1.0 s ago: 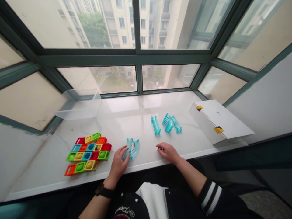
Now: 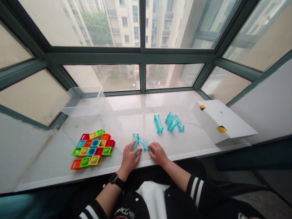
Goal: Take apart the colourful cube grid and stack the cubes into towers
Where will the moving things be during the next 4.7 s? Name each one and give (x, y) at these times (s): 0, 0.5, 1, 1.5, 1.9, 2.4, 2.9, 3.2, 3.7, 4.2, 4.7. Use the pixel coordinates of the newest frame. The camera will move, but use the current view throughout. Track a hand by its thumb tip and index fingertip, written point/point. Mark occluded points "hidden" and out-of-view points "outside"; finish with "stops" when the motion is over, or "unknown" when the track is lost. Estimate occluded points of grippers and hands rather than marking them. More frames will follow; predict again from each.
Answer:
curved teal track piece: (143, 142) (145, 141) (150, 141) (174, 118) (176, 116) (174, 117) stops
left hand: (139, 152)/(142, 149) (135, 150)/(137, 142) (137, 151)/(138, 144) stops
right hand: (151, 150)/(148, 149) (153, 148)/(149, 147) (157, 148)/(155, 148) (178, 127)/(176, 126) (179, 122)/(177, 122) (177, 123)/(175, 123) (177, 124)/(174, 123) (177, 124)/(174, 123) (177, 124)/(175, 120) (177, 125)/(175, 121) (178, 126)/(177, 119)

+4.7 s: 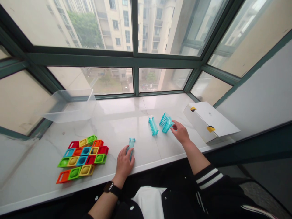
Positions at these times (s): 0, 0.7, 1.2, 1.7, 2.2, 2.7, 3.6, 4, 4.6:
straight teal track piece: (131, 147) (130, 147) (145, 146) (144, 147) (144, 146) (144, 144) (148, 142) (147, 145) (153, 124)
left hand: (131, 155)/(133, 149) (129, 153)/(130, 149) (143, 148)/(143, 148) (142, 149)/(142, 147) (139, 156)/(140, 149) (141, 157)/(143, 152) (139, 156)/(142, 153) stops
right hand: (172, 128)/(171, 121) (157, 153)/(154, 149) (145, 158)/(144, 154) (143, 159)/(142, 152) (147, 156)/(144, 148) (150, 153)/(144, 150) (155, 150)/(153, 147) (156, 150)/(152, 151) (160, 131)/(157, 129)

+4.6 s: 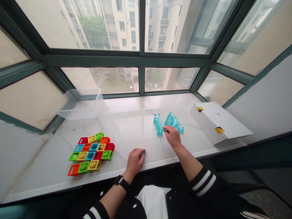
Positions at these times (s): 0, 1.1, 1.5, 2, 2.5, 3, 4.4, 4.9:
left hand: (143, 154)/(146, 152) (143, 154)/(146, 152) (143, 154)/(146, 152) (143, 154)/(146, 152) (143, 154)/(146, 152) (143, 154)/(145, 152) (143, 155)/(146, 152) (106, 143)/(107, 138)
right hand: (165, 130)/(162, 129) (165, 130)/(161, 128) (165, 130)/(161, 128) (165, 130)/(161, 128) (168, 135)/(164, 132) (172, 138)/(170, 135) (168, 145)/(166, 141) (168, 144)/(167, 140)

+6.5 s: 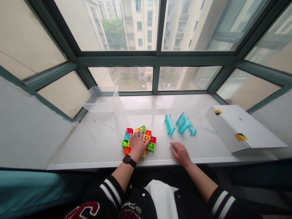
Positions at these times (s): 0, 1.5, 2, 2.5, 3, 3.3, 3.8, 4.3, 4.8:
green cube: (151, 147) (163, 146) (162, 146) (176, 139) (174, 139) stops
left hand: (150, 139)/(142, 130) (161, 150)/(161, 140) (161, 151)/(159, 143) (152, 141)/(151, 134) (144, 139)/(142, 133) stops
right hand: (172, 148)/(169, 144) (166, 149)/(166, 148) (162, 152)/(165, 139) (173, 142)/(177, 134) (172, 141)/(175, 134) stops

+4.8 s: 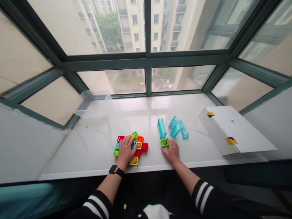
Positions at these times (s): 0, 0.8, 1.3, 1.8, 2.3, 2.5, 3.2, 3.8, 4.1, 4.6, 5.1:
red cube: (145, 147) (145, 147) (147, 148) (153, 153) (148, 158) (148, 157) (151, 160) (180, 145) (182, 143) (178, 143) (178, 143)
left hand: (135, 145)/(134, 138) (136, 147)/(134, 140) (136, 147)/(137, 142) (136, 147)/(136, 141) (150, 166)/(147, 153) (148, 164)/(146, 154) (147, 160)/(149, 157) (139, 150)/(136, 141) stops
right hand: (163, 146)/(166, 139) (169, 147)/(173, 140) (146, 153)/(147, 145) (156, 158)/(155, 151) (152, 163)/(150, 156) (151, 167)/(152, 149) (150, 166)/(151, 153) (178, 148)/(181, 142) (181, 147)/(183, 141) (177, 147)/(178, 141) (178, 147)/(178, 140)

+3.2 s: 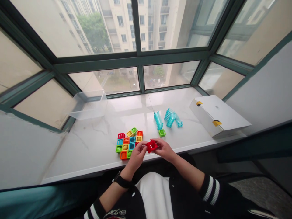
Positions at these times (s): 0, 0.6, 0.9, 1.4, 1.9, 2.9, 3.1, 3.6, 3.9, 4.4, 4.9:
red cube: (152, 147) (175, 132) (177, 131) (174, 132) (173, 132) (175, 131) (174, 131) stops
left hand: (148, 146)/(149, 145) (139, 142)/(135, 134) stops
right hand: (151, 151)/(151, 141) (174, 135)/(176, 130) (177, 134)/(177, 129) (173, 135)/(173, 130) (174, 135)/(173, 129) (163, 136)/(160, 133) (166, 135)/(162, 131) (172, 134)/(170, 130) (173, 134)/(170, 130) (162, 136)/(159, 135) (143, 161)/(139, 157)

